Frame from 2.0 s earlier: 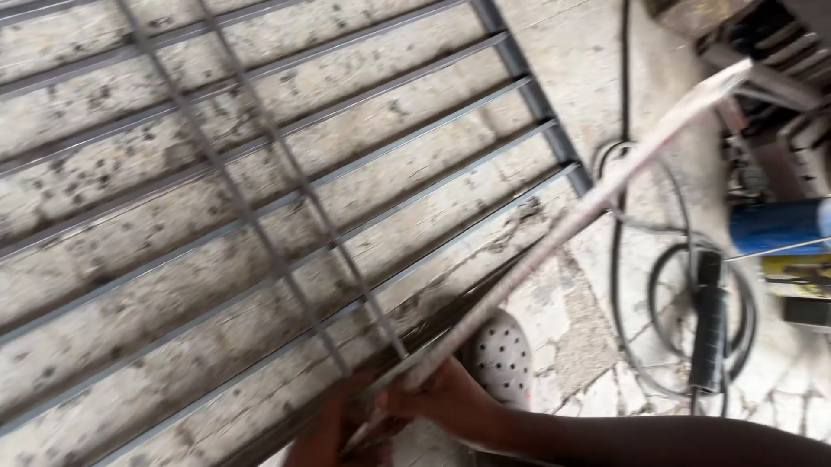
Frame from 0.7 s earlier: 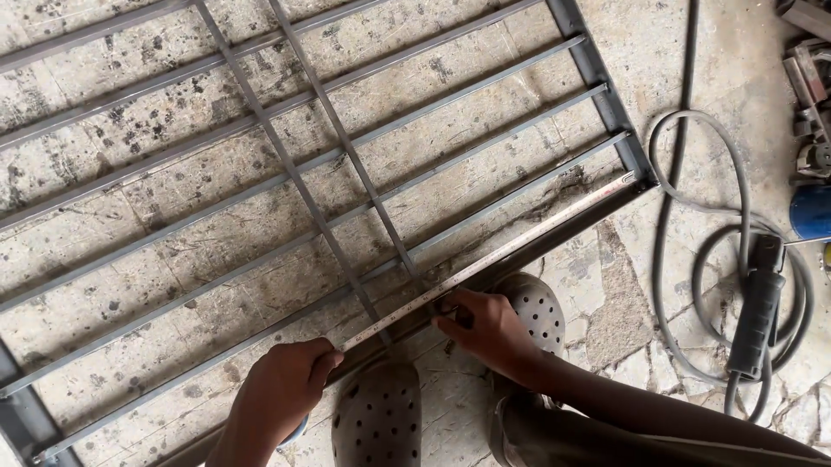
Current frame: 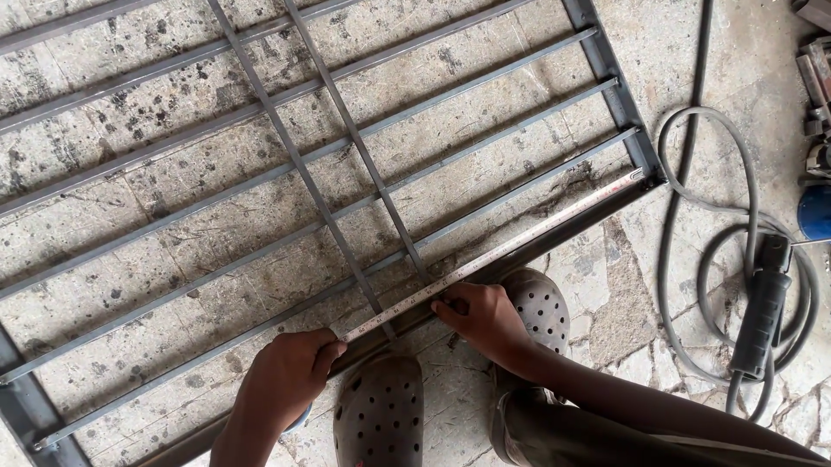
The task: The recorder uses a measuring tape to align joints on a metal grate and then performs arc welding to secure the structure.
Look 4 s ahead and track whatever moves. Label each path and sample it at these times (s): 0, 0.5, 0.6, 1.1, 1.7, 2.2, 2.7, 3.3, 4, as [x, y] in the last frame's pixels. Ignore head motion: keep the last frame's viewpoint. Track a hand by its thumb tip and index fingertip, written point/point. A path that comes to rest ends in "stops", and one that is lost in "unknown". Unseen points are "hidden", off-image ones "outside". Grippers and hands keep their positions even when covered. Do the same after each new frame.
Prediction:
blue measuring tape with white blade: [465, 271] [466, 271] [466, 271] [464, 271] [368, 250] [357, 315] [380, 303] [355, 333] [354, 332]
long thin square steel bar: [357, 140] [361, 140] [361, 141] [363, 143] [339, 183] stops
long thin square steel bar: [299, 162] [299, 162] [299, 162] [299, 162] [299, 162] [299, 162] [299, 162] [281, 203] [290, 204]
left hand: [338, 346]/[338, 354] [337, 345]/[337, 356] [337, 344]/[336, 356] [339, 345]/[337, 357] [379, 320]/[398, 336] [280, 342]/[318, 323] [310, 332]/[337, 330] [337, 291]/[326, 295] [352, 300]/[341, 299]
right hand: [437, 306]/[446, 307] [442, 302]/[446, 304] [442, 303]/[447, 306] [443, 304]/[450, 307] [417, 340]/[390, 299] [516, 218]/[530, 217] [524, 215]/[543, 208] [512, 242]/[534, 241] [511, 244]/[535, 242]

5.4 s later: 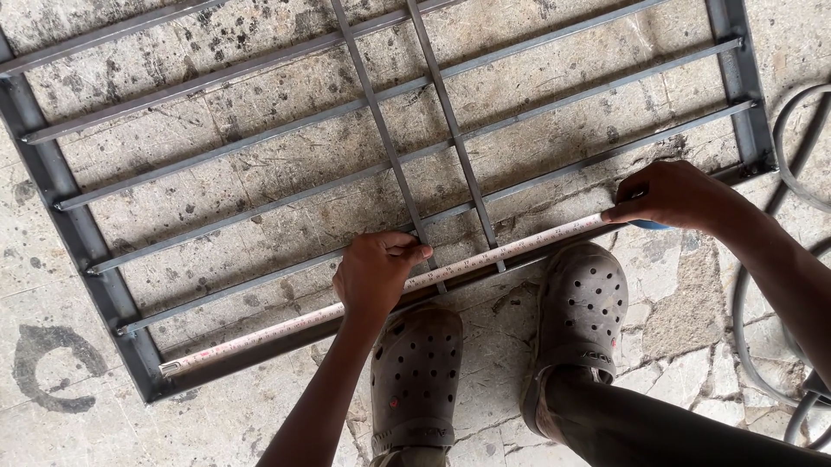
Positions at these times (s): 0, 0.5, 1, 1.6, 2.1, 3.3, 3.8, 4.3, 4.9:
blue measuring tape with white blade: [418, 282] [418, 283] [425, 244] [489, 167] [529, 255] [529, 226] [533, 227] [496, 240] [377, 287]
long thin square steel bar: [388, 145] [387, 144] [399, 85] stops
left hand: [429, 250]/[416, 250] [428, 253]/[415, 252] [465, 350]/[453, 369] [436, 276]/[447, 296] [379, 291]/[370, 309] [365, 284]/[360, 284] [365, 282]/[360, 286] [356, 295]/[348, 307] [302, 317]/[283, 344]
right hand: [603, 220]/[625, 219] [603, 221]/[625, 221] [663, 208]/[667, 209] [550, 282]/[522, 300] [589, 279]/[575, 290] [582, 282]/[572, 289] [574, 280]/[565, 283] [584, 277]/[573, 280] [541, 262]/[522, 251]

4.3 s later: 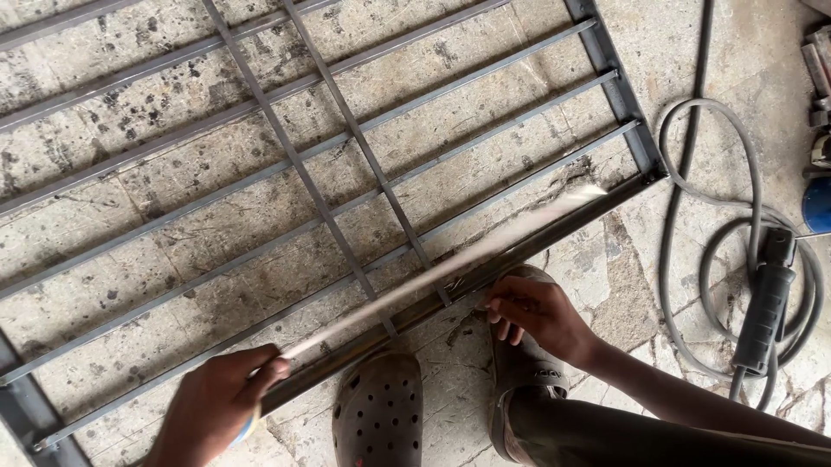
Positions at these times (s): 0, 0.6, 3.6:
blue measuring tape with white blade: [415, 283] [309, 352] hidden
black welding electrode holder with rod: [766, 298] [766, 298] [816, 330]
left hand: [282, 367]/[278, 380] [228, 403]/[211, 438] [23, 319]/[47, 291]
right hand: [496, 303]/[488, 307] [455, 296]/[437, 289] [788, 361]/[817, 340]

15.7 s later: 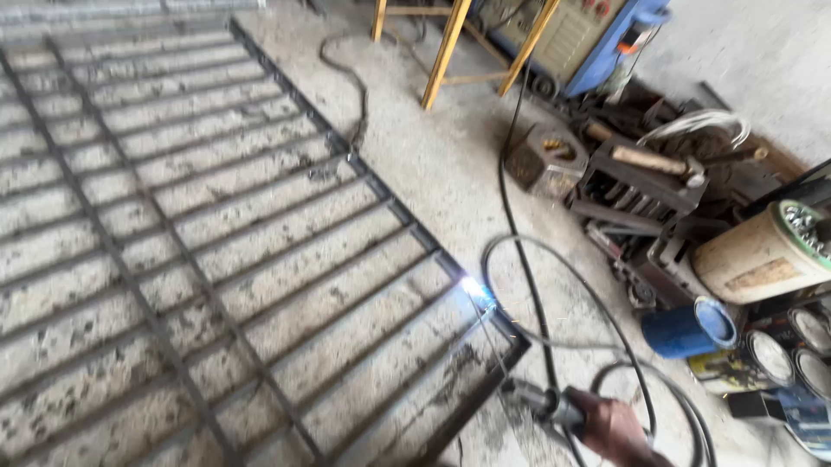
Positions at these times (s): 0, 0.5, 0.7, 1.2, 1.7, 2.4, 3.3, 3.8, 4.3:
black welding electrode holder with rod: [561, 410] [609, 435] outside outside outside outside stops
right hand: [576, 420]/[567, 387] [623, 465]/[593, 411] outside outside outside outside stops

